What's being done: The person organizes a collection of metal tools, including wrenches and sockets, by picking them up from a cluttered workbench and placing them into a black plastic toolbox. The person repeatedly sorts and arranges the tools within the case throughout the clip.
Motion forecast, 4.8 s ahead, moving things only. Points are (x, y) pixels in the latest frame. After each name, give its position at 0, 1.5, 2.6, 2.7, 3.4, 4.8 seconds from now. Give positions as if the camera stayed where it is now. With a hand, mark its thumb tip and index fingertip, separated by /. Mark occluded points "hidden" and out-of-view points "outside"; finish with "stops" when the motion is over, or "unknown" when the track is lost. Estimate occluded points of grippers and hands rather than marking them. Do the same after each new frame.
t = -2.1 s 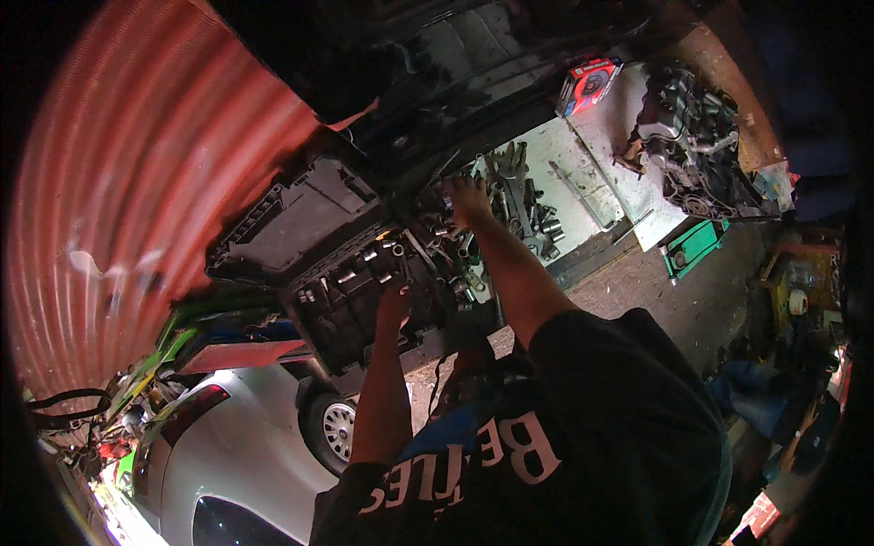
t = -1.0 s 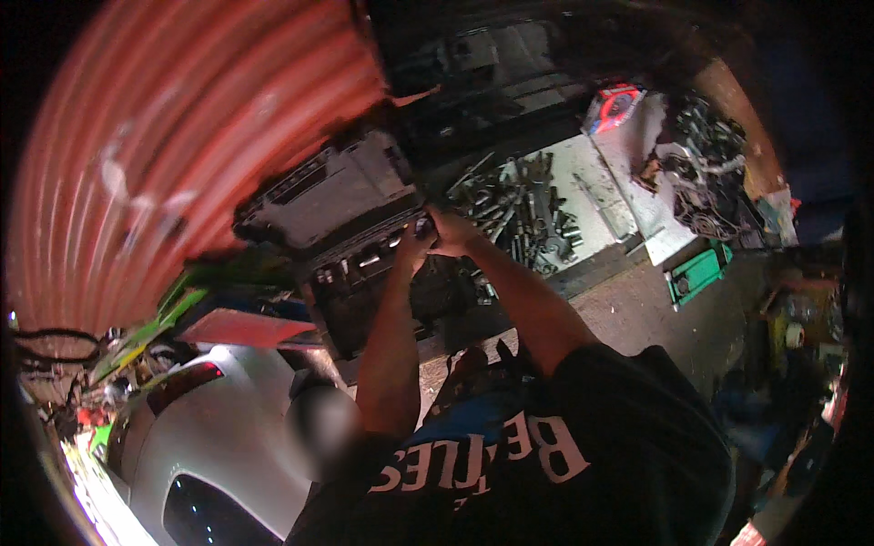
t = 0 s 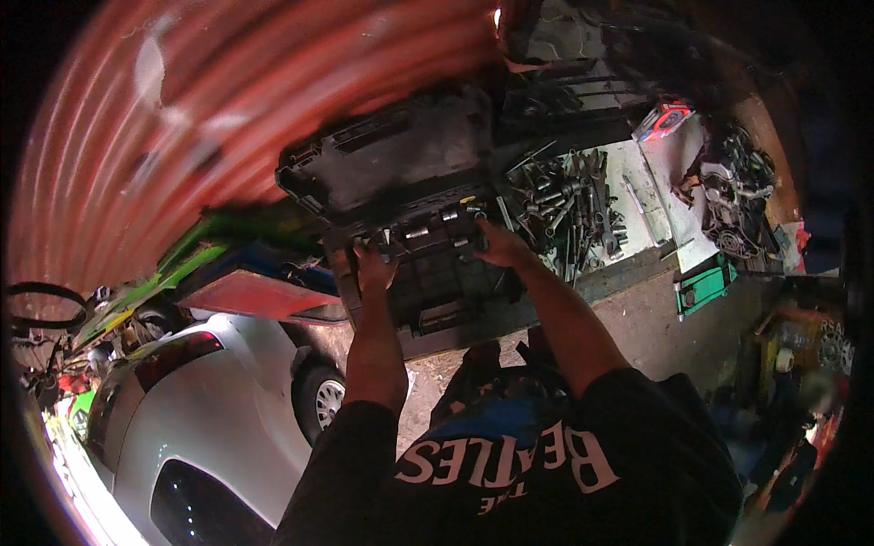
slim silver wrench: (504, 213) (504, 213) (496, 229) (497, 229) (469, 232) (401, 237)
left hand: (397, 257)/(369, 237) (470, 243)/(461, 228) (485, 222)/(485, 215) (486, 223)/(488, 215) (449, 217)/(447, 214) (403, 226)/(397, 233)
right hand: (476, 254)/(478, 220) (517, 243)/(517, 226) (542, 251)/(541, 248) (539, 252)/(539, 249) (487, 240)/(489, 241) (513, 241)/(515, 239)

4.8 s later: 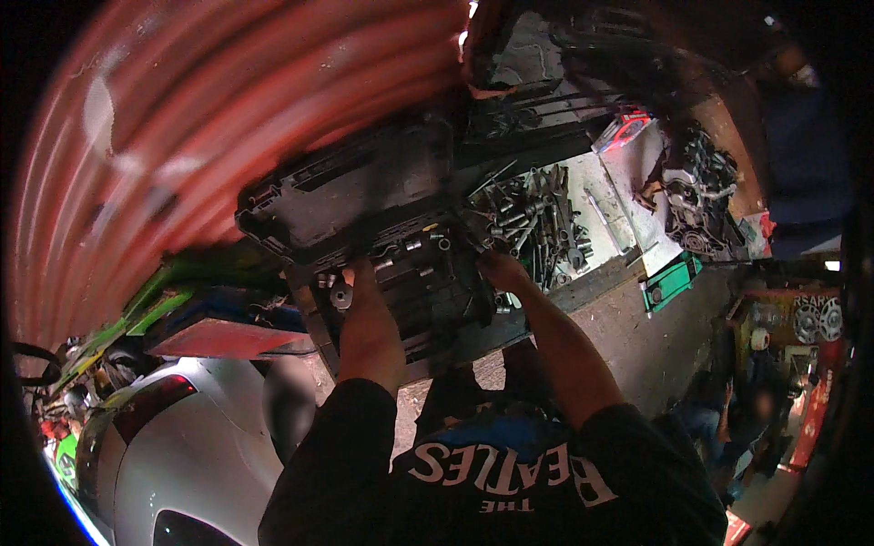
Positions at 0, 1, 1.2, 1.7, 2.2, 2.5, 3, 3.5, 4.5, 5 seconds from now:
large open-end wrench: (565, 218) (565, 218) (565, 218) (565, 218) (565, 218) (585, 203) (593, 195) stops
short metal wrench: hidden hidden hidden hidden hidden (482, 232) (479, 238) (464, 240) (372, 276) (348, 267)
left hand: (368, 253)/(361, 260) (380, 250)/(379, 259) (389, 246)/(385, 252) (451, 241)/(447, 239) (473, 236)/(465, 220) (472, 233)/(463, 212) (474, 231)/(464, 205) (476, 245)/(462, 231) (398, 282)/(389, 271) (362, 274)/(353, 264)
right hand: (481, 264)/(483, 260) (494, 272)/(496, 270) (492, 267)/(492, 264) (515, 266)/(513, 260) (535, 261)/(534, 258) (537, 266)/(536, 263) (533, 266)/(531, 262) (524, 283)/(520, 275) (446, 277)/(448, 272) (461, 278)/(462, 271)

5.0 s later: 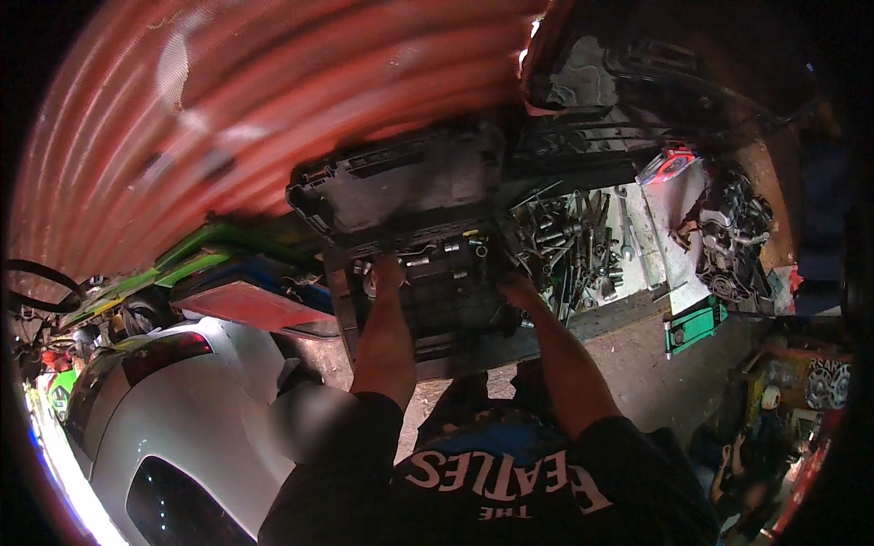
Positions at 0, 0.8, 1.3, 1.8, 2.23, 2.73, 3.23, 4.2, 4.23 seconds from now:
silver combination wrench: hidden hidden hidden hidden hidden (570, 247) (575, 256) (489, 280) (500, 272)
left hand: (399, 268)/(391, 257) (514, 234)/(505, 214) (503, 231)/(500, 215) (495, 229)/(488, 206) (521, 252)/(514, 232) (543, 265)/(540, 255) (535, 262)/(532, 264) (472, 278)/(474, 278) (472, 274)/(475, 274)
right hand: (494, 287)/(495, 281) (533, 298)/(527, 303) (568, 298)/(559, 300) (564, 299)/(559, 293) (559, 296)/(556, 294) (563, 278)/(563, 281) (565, 273)/(565, 262) (525, 264)/(522, 258) (527, 261)/(524, 255)

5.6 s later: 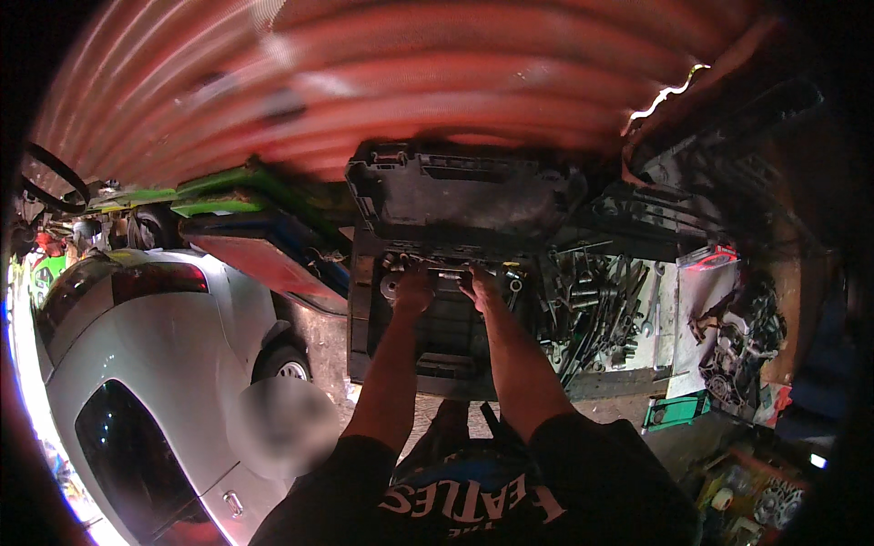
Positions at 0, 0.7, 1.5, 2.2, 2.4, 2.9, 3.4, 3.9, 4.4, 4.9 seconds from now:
shiny ring-end wrench: hidden hidden hidden hidden hidden (610, 255) (645, 252) (610, 287) (547, 299) (448, 281)
left hand: (421, 285)/(420, 265) (433, 299)/(432, 272) (549, 321)/(554, 302) (579, 278)/(577, 264) (579, 265)/(575, 251) (593, 258)/(588, 250) (615, 236)/(611, 235) (572, 266)/(568, 267) (516, 282)/(513, 280) (385, 310)/(389, 311)
right hand: (466, 262)/(460, 266) (474, 308)/(471, 307) (586, 339)/(580, 334) (609, 337)/(606, 332) (618, 337)/(615, 332) (616, 314)/(613, 308) (642, 283)/(635, 274) (612, 297)/(612, 287) (568, 309)/(568, 304) (474, 277)/(473, 278)

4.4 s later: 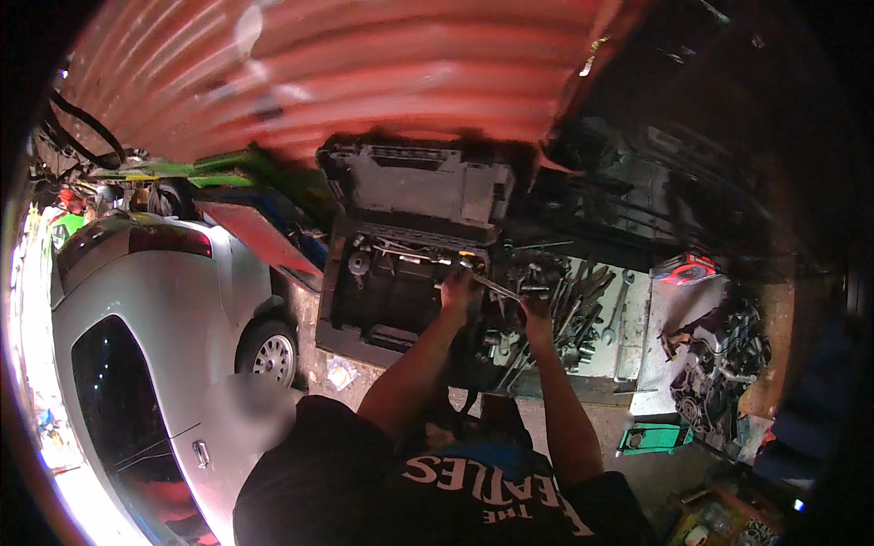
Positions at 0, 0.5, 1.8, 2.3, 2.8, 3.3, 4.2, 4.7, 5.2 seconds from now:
shiny ring-end wrench: (494, 287) (410, 260) (401, 261) stops
long combination wrench: hidden hidden hidden hidden (563, 314) (553, 314) (555, 308) (573, 280) (593, 280)
left hand: (475, 270)/(475, 269) (354, 281)/(360, 283) (482, 299)/(481, 298) (517, 329)/(514, 329) (528, 342)/(527, 330) (543, 340)/(543, 319) (553, 351)/(558, 332) (552, 358)/(556, 339) (557, 347)/(557, 327)
right hand: (524, 303)/(525, 299) (439, 263)/(440, 265) (533, 337)/(537, 330) (564, 324)/(567, 319) (570, 279)/(575, 274) (559, 275)/(566, 275) (557, 274)/(565, 270) (593, 255)/(600, 253) (619, 276)/(625, 268)

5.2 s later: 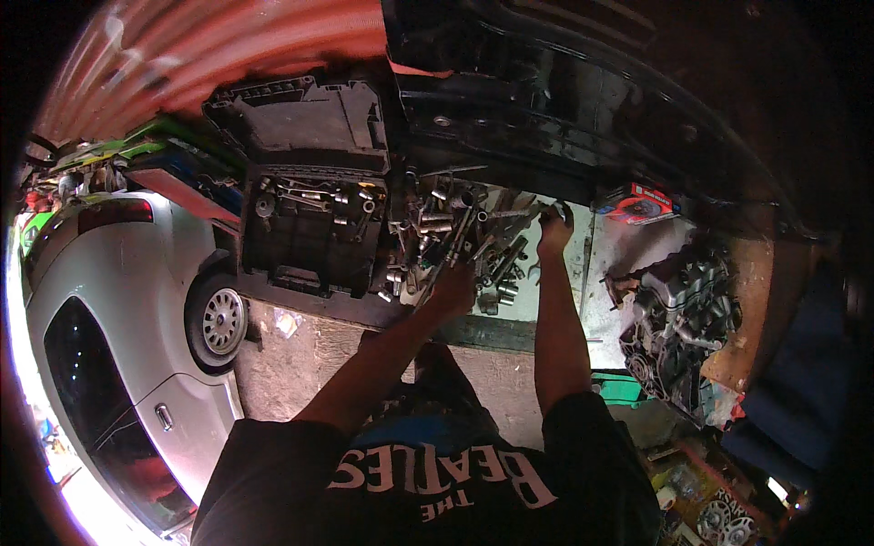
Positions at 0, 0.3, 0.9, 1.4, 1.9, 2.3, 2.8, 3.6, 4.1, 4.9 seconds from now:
long combination wrench: (516, 213) (516, 236) (499, 267) (483, 263) (445, 275) (372, 259) (332, 226) (341, 191) (338, 188) (348, 189)
left hand: (471, 286)/(471, 264) (475, 257)/(472, 239) (468, 242)/(464, 241) (445, 242)/(442, 242) (410, 244)/(412, 242) (343, 240)/(346, 240) (288, 229)/(290, 229) (280, 236)/(280, 237) (287, 243)/(287, 244) (296, 251)/(296, 248)
right hand: (548, 208)/(555, 200) (539, 248)/(543, 241) (520, 293)/(519, 287) (512, 291)/(512, 275) (467, 311)/(468, 299) (412, 289)/(409, 280) (358, 239)/(362, 233) (366, 196)/(369, 200) (361, 184)/(370, 185) (321, 201)/(325, 183)

